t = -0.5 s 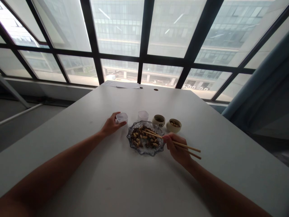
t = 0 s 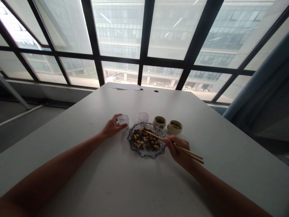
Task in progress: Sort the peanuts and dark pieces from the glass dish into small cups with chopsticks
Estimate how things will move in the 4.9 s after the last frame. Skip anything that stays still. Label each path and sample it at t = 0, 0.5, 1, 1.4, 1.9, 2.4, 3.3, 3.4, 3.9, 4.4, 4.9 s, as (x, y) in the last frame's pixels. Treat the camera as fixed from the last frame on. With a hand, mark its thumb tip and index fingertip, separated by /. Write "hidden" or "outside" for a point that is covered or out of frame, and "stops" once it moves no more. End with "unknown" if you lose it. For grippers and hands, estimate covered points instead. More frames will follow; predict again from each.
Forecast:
wooden chopsticks: (173, 145) (177, 136) (191, 133) (202, 129) (175, 130) (171, 140) (180, 128) (181, 128) (175, 132) (174, 137) (178, 127)
right hand: (166, 140)/(165, 145) (178, 128)/(171, 134) (186, 128)/(183, 129) (200, 118)/(189, 126) (165, 125)/(166, 136) (163, 132)/(162, 142) (176, 119)/(172, 127) (177, 119)/(172, 127) (167, 127)/(169, 134) (166, 133)/(168, 139) (180, 118)/(176, 126)

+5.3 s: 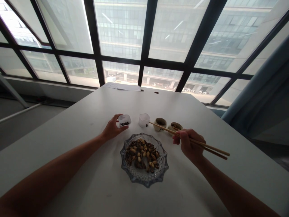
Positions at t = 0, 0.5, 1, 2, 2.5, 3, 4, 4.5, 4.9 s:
wooden chopsticks: (187, 138) (176, 132) (167, 125) (165, 127) (167, 127) (166, 129) (163, 127) (169, 125) (169, 125)
scalloped glass dish: (144, 159) (144, 159) (144, 159) (160, 183) (160, 182) (161, 181) (159, 172) (158, 170) (161, 174)
small dark piece: (146, 125) hidden hidden (146, 139) stops
left hand: (128, 126)/(123, 115) (128, 127)/(124, 116) (126, 123)/(121, 114) (147, 154)/(138, 160) (146, 153)/(135, 161) (146, 153)/(136, 161) (144, 149)/(135, 157) (143, 148)/(135, 156) (144, 151)/(135, 159)
right hand: (181, 131)/(178, 136) (169, 125)/(167, 134) (152, 125)/(159, 132) (152, 126)/(160, 132) (155, 125)/(163, 133) (155, 127)/(163, 135) (150, 127)/(159, 133) (159, 121)/(164, 129) (159, 121)/(163, 130)

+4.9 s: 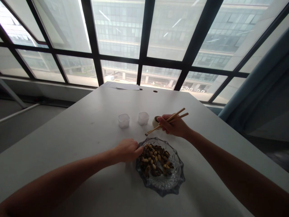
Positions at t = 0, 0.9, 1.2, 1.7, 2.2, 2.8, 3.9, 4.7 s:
wooden chopsticks: (167, 122) (163, 124) (160, 126) (165, 129) (164, 131) (188, 127) (187, 141) (151, 124)
scalloped glass dish: (159, 166) (159, 164) (158, 164) (160, 163) (161, 166) (155, 151) (150, 138) (150, 138)
small dark piece: (146, 134) (146, 134) (146, 134) (146, 134) (146, 137) (153, 122) hidden hidden
left hand: (144, 146)/(135, 155) (143, 146)/(135, 152) (143, 146)/(135, 152) (145, 146)/(135, 153) (147, 146)/(137, 153) (140, 136)/(134, 143) (127, 125)/(123, 113) (130, 127)/(128, 116)
right hand: (157, 118)/(161, 127) (153, 121)/(159, 128) (148, 125)/(158, 131) (154, 125)/(160, 132) (155, 127)/(160, 133) (194, 117)/(183, 124) (188, 134)/(178, 137) (143, 123)/(145, 127)

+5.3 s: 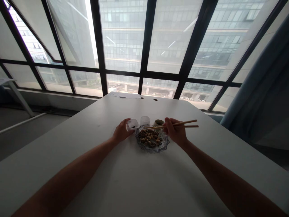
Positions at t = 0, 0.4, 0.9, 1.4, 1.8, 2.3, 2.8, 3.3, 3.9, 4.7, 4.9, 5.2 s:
wooden chopsticks: (171, 126) (173, 134) (171, 140) (171, 140) (177, 135) (177, 135) (179, 139) (184, 133) (178, 140) (171, 146) stops
right hand: (164, 119)/(162, 128) (168, 127)/(167, 136) (164, 134)/(165, 142) (164, 134)/(164, 142) (177, 128)/(173, 134) (179, 128)/(174, 133) (175, 134)/(171, 137) (182, 127)/(179, 130) (171, 134)/(170, 141) (162, 142)/(162, 143) stops

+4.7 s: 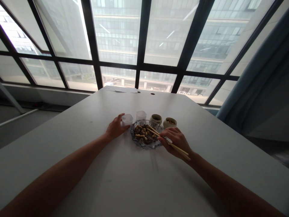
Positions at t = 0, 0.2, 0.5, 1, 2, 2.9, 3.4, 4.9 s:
wooden chopsticks: (168, 142) (167, 142) (167, 141) (173, 134) (169, 147) (183, 127) (181, 128) (175, 134)
right hand: (158, 138)/(159, 138) (158, 139)/(159, 139) (160, 137)/(158, 138) (166, 128)/(164, 132) (161, 143)/(158, 142) (183, 120)/(176, 123) (177, 122)/(174, 124) (170, 127)/(164, 131)

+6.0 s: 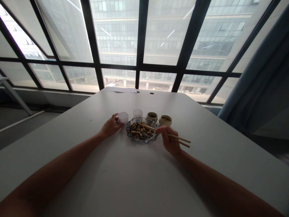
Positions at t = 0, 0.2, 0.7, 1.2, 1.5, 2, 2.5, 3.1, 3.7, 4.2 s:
wooden chopsticks: (164, 133) (164, 133) (198, 116) (199, 118) (198, 119) (196, 115) (161, 127) (159, 128) (162, 129) (159, 131)
left hand: (123, 123)/(118, 114) (123, 123)/(118, 113) (161, 120)/(158, 108) (167, 128)/(168, 115) (170, 127)/(167, 115) (161, 119)/(159, 109) (123, 112)/(120, 107) (127, 120)/(120, 112) stops
right hand: (162, 128)/(157, 132) (161, 127)/(156, 131) (197, 108)/(193, 114) (199, 110)/(196, 116) (203, 109)/(194, 117) (204, 103)/(193, 113) (154, 124)/(154, 130) (153, 123)/(152, 131) (152, 126)/(155, 134) (149, 129)/(152, 134)

